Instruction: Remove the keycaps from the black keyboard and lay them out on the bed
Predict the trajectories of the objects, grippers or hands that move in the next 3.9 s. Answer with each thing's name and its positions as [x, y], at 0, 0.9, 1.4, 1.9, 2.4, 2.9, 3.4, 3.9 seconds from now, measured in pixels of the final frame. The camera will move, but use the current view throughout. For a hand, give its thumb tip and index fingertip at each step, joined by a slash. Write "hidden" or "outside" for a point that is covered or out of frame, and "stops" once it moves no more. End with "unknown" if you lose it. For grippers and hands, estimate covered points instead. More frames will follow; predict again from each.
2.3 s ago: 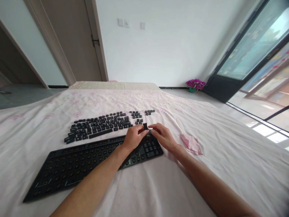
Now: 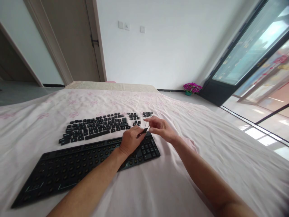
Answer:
black binder clip used as keycap puller: [145, 130] [155, 140] [155, 140] [156, 140] [156, 137] [148, 124] [141, 123] [140, 122]
long black keycap: hidden hidden hidden hidden hidden hidden [150, 134] [156, 117]
left hand: [145, 133]/[144, 135] [147, 140]/[150, 138] [149, 142]/[151, 140] [148, 143]/[151, 139] [157, 142]/[156, 142] [151, 130]/[148, 133] [145, 125]/[146, 124] [143, 125]/[144, 125]
right hand: [149, 128]/[145, 120] [159, 133]/[159, 139] [158, 135]/[159, 141] [159, 134]/[159, 140] [160, 134]/[157, 139] [153, 130]/[152, 125] [151, 136]/[148, 131] [157, 116]/[157, 114]

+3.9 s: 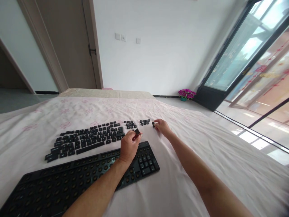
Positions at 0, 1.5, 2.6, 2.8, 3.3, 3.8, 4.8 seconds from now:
black binder clip used as keycap puller: [137, 132] [150, 137] [144, 154] [143, 155] [144, 161] [137, 140] [130, 135]
left hand: [140, 135]/[142, 135] [146, 144]/[147, 140] [140, 162]/[142, 159] [142, 162]/[142, 160] [144, 161]/[143, 162] [140, 148]/[139, 149] [133, 141]/[133, 141]
right hand: [155, 124]/[154, 122] [152, 133]/[149, 136] [147, 151]/[144, 154] [145, 152]/[143, 155] [147, 158]/[143, 162] [142, 151]/[138, 147] [146, 126]/[145, 125]

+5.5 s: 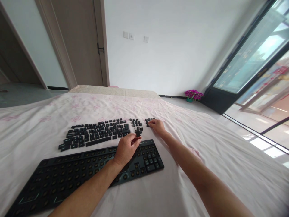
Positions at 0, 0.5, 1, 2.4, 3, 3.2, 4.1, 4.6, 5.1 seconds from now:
black binder clip used as keycap puller: [138, 135] [143, 135] [154, 149] [151, 157] [144, 139] [142, 141] [139, 143] [137, 138] [137, 138]
small black keycap: hidden hidden hidden hidden hidden [149, 147] [152, 144] [156, 126] [153, 124]
left hand: [141, 139]/[140, 141] [142, 142]/[143, 143] [147, 154]/[149, 149] [152, 158]/[149, 161] [148, 145]/[147, 146] [147, 144]/[148, 144] [143, 142]/[146, 142] [141, 139]/[143, 139] [141, 139]/[143, 139]
right hand: [149, 124]/[148, 124] [148, 134]/[145, 126] [158, 143]/[154, 147] [157, 157]/[152, 162] [153, 147]/[149, 143] [148, 149]/[146, 145] [154, 146]/[150, 143] [156, 127]/[155, 126] [154, 126]/[154, 123]

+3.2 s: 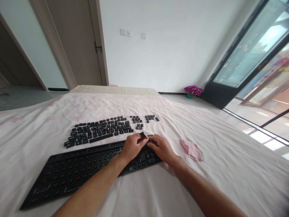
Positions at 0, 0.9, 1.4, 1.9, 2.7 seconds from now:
black binder clip used as keycap puller: [143, 136] [139, 138] [137, 134] stops
small black keycap: [149, 141] [152, 139] [155, 122] [153, 121] [151, 121]
left hand: [147, 139]/[148, 139] [144, 137]/[146, 136] [141, 134]/[144, 134] stops
right hand: [149, 143]/[146, 140] [154, 141]/[150, 138] [155, 123]/[154, 122] [154, 122]/[153, 120] [152, 121]/[152, 120]

